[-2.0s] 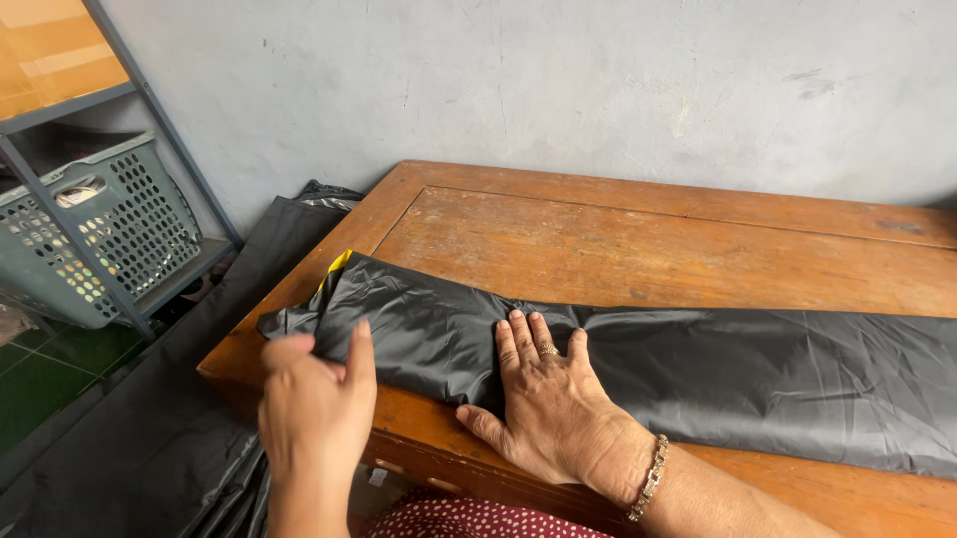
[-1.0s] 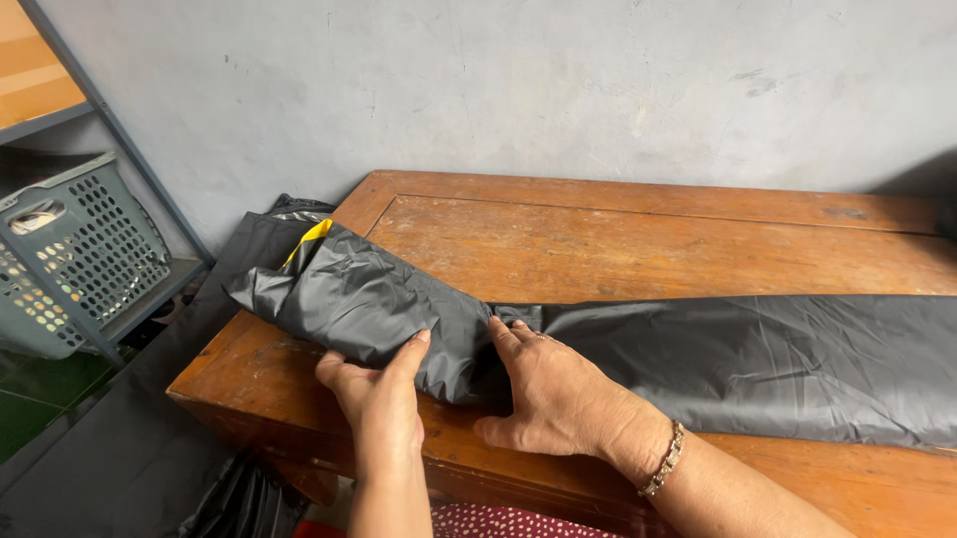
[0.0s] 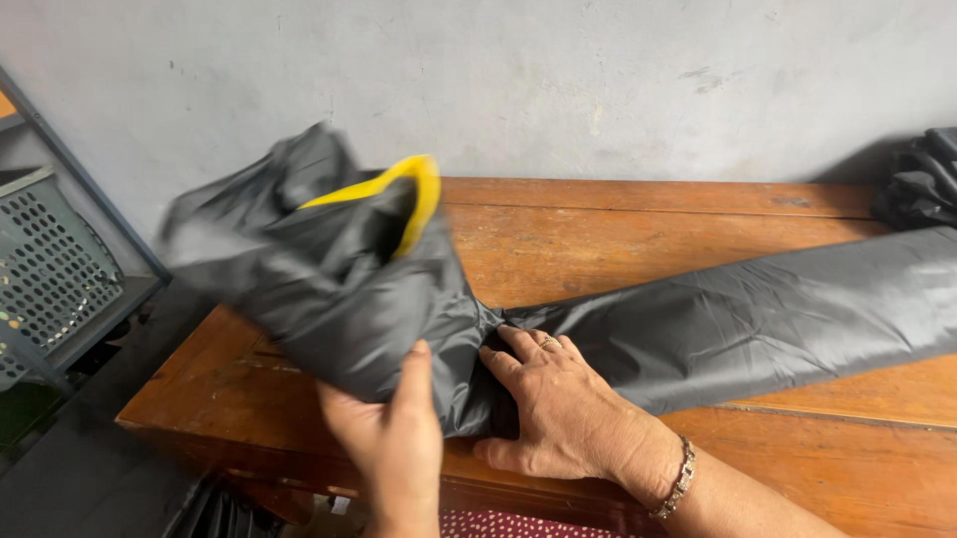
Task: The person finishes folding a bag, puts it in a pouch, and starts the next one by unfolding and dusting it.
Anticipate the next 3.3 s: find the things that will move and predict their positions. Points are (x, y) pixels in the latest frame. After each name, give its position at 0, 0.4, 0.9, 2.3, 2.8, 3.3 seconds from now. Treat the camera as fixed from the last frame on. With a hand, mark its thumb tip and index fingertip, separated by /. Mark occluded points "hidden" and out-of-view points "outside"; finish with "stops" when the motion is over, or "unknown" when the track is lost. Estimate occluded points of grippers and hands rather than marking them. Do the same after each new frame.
black folded nylon bag: (583, 332) (693, 274) (717, 306) (714, 362) (714, 348) (685, 369)
left hand: (421, 352)/(368, 332) (606, 382)/(603, 342) (728, 447)/(659, 293) (668, 512)/(658, 383) (687, 459)/(690, 406) (670, 427)/(604, 388)
right hand: (483, 467)/(483, 358) (509, 491)/(512, 439) outside/(531, 462) outside/(757, 472) (773, 496)/(722, 493) (710, 363)/(701, 347)

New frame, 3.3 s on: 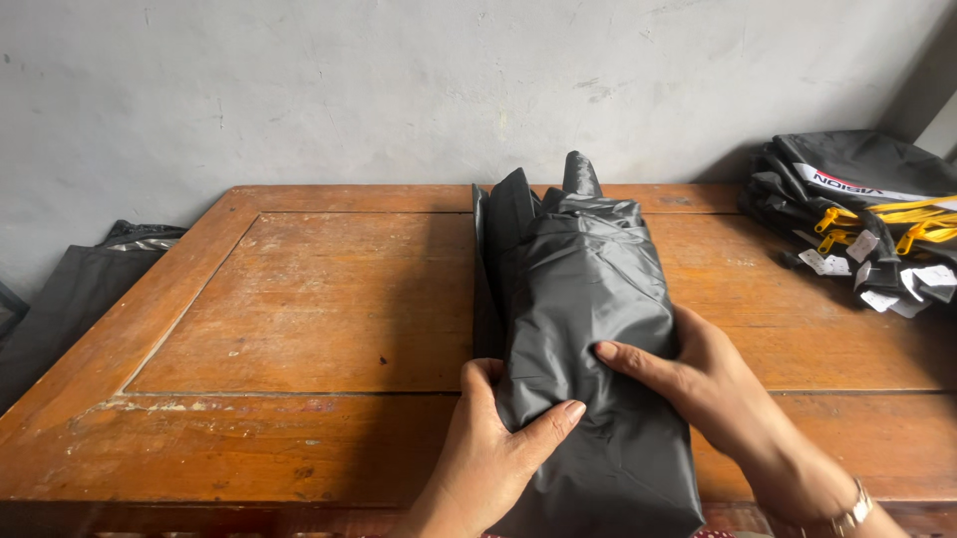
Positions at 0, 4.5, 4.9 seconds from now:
black folded nylon bag: (586, 359) (604, 331) (594, 331)
left hand: (574, 416)/(516, 385) (548, 347)/(512, 347) (544, 347)/(517, 343)
right hand: (605, 351)/(600, 336) (575, 270)/(557, 228) (573, 241)/(569, 235)

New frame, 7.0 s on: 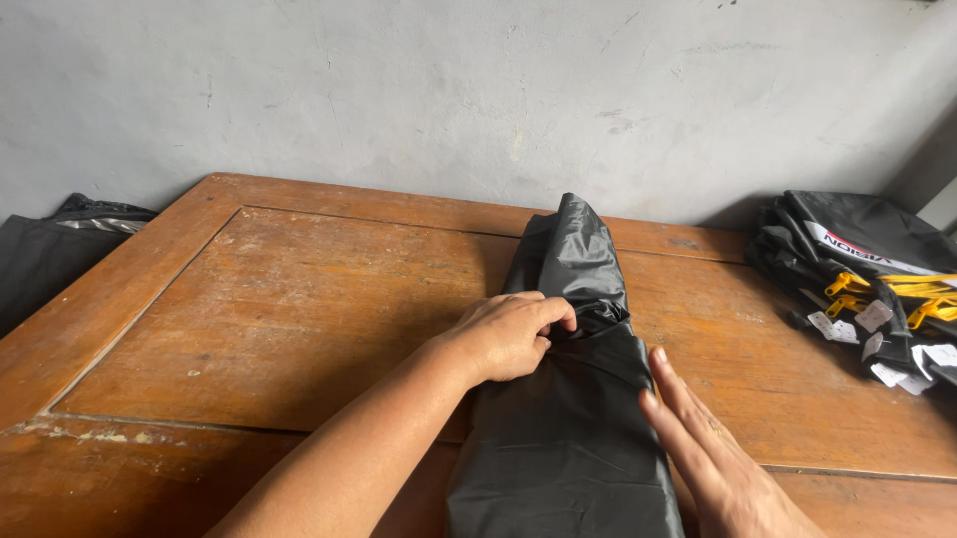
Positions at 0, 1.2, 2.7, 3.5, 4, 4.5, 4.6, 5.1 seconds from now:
black folded nylon bag: (568, 392) (681, 358) (578, 359) (580, 355) (579, 352) (587, 342) stops
left hand: (542, 345)/(570, 340) (540, 396)/(534, 429) (509, 343)/(495, 390) (524, 327)/(505, 393) (530, 359)/(525, 353) (530, 386)/(546, 364) (532, 392)/(550, 374) (543, 404)/(559, 380)
right hand: (659, 507)/(641, 409) (789, 347)/(756, 384) (588, 257)/(582, 232) (647, 429)/(634, 420) (684, 373)/(642, 380) (641, 371)/(638, 375) (641, 376)/(651, 383) (628, 343)/(645, 347)

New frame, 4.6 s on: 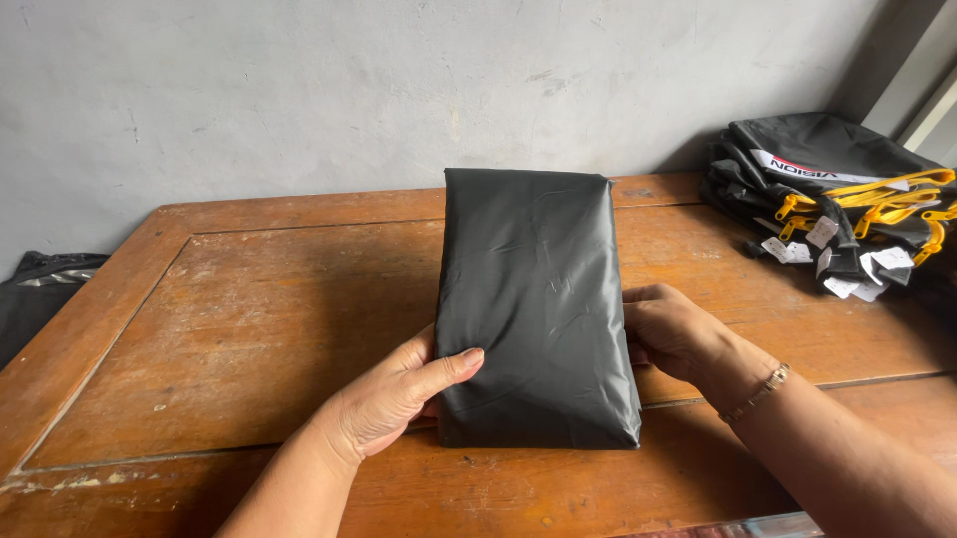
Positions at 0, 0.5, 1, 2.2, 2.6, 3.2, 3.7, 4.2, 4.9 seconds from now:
black folded nylon bag: (534, 309) (536, 312) (537, 311) (516, 328) (499, 331) (509, 333) (515, 333) (517, 326) (514, 325)
left hand: (480, 366)/(502, 345) (490, 376)/(509, 351) (488, 372)/(510, 346) (471, 340)/(452, 375) (450, 333)/(431, 351) (447, 344)/(437, 358) (467, 249)/(438, 212) (526, 310)/(520, 264) (451, 260)/(421, 311)
right hand: (603, 331)/(612, 337) (588, 301)/(603, 303) (573, 313)/(595, 313) (587, 359)/(616, 304) (565, 369)/(573, 306) (582, 370)/(591, 321) (627, 298)/(635, 232) (538, 355)/(558, 289) (584, 276)/(587, 324)

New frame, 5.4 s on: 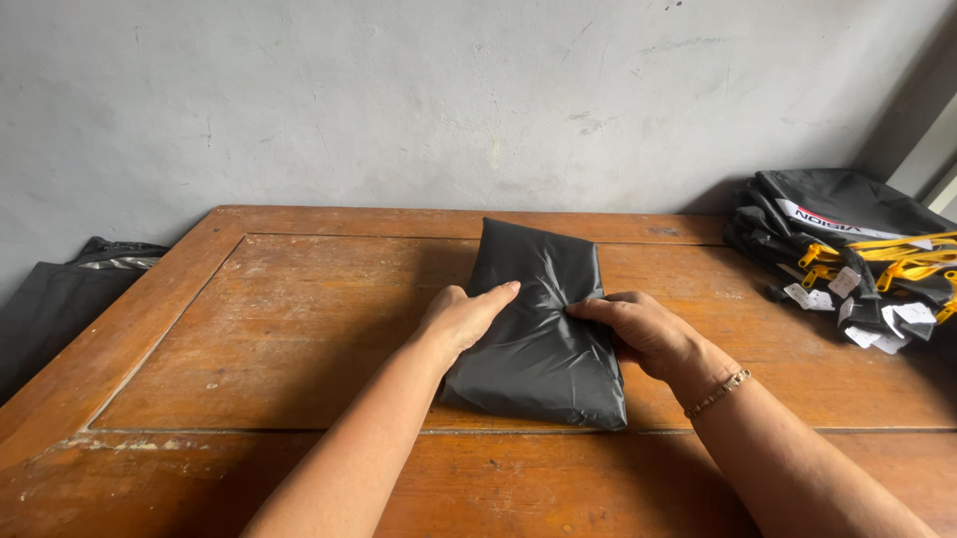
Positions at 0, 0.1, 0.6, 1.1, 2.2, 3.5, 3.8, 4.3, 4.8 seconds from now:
black folded nylon bag: (535, 329) (540, 320) (611, 411) (581, 457) (563, 455) (555, 459) (552, 454) (549, 441) (548, 441)
left hand: (525, 297)/(480, 321) (524, 297)/(478, 307) (548, 419)/(533, 315) (531, 522)/(555, 495) (500, 450)/(453, 427) (534, 395)/(508, 402) (465, 449)/(480, 410) (459, 334)/(540, 312) (501, 353)/(534, 357)
right hand: (568, 316)/(578, 327) (565, 313)/(576, 311) (638, 365)/(622, 316) (669, 453)/(670, 451) (678, 507)/(643, 446) (612, 483)/(601, 455) (626, 490)/(616, 454) (622, 471)/(610, 444) (617, 470)/(607, 448)

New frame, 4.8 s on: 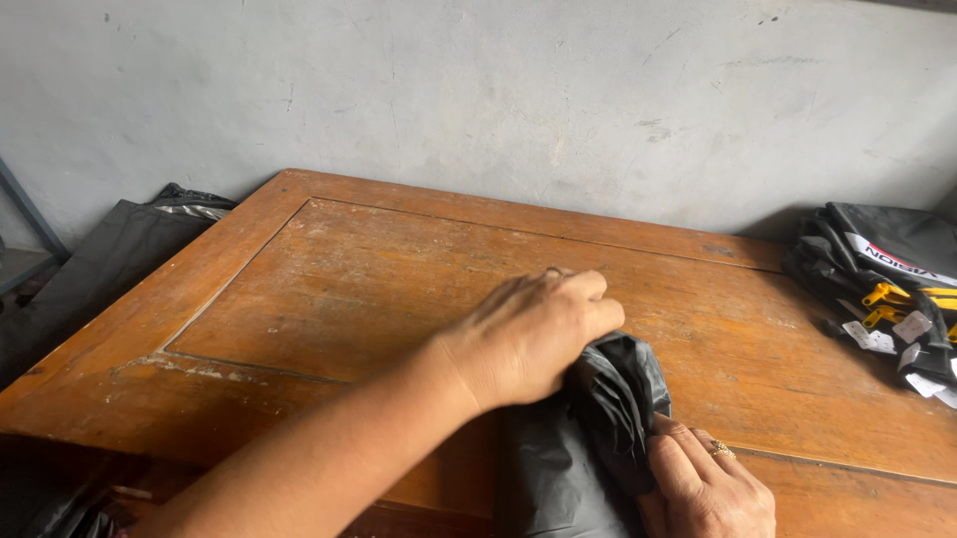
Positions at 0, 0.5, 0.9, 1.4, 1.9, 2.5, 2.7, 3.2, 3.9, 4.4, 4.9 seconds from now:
black folded nylon bag: (586, 436) (591, 448) (595, 451) (601, 459) (605, 458) (621, 452) (628, 430) (615, 406) (608, 385) (599, 372) (595, 365)
left hand: (553, 343)/(587, 351) (543, 486)/(608, 428) (624, 518)/(597, 434) (598, 494)/(583, 460) (562, 491)/(638, 441) (549, 465)/(618, 459) (554, 402)/(622, 425) (643, 449)/(518, 353) (566, 311)/(531, 346) (539, 303)/(509, 319) (532, 300)/(502, 326)
right hand: (653, 475)/(645, 452) (661, 509)/(646, 445) outside/(649, 477) outside/(672, 509) outside (702, 520)/(666, 449) (716, 455)/(714, 409) (693, 397)/(688, 363) (649, 317)/(658, 320) (627, 294)/(625, 324) (673, 306)/(646, 315)

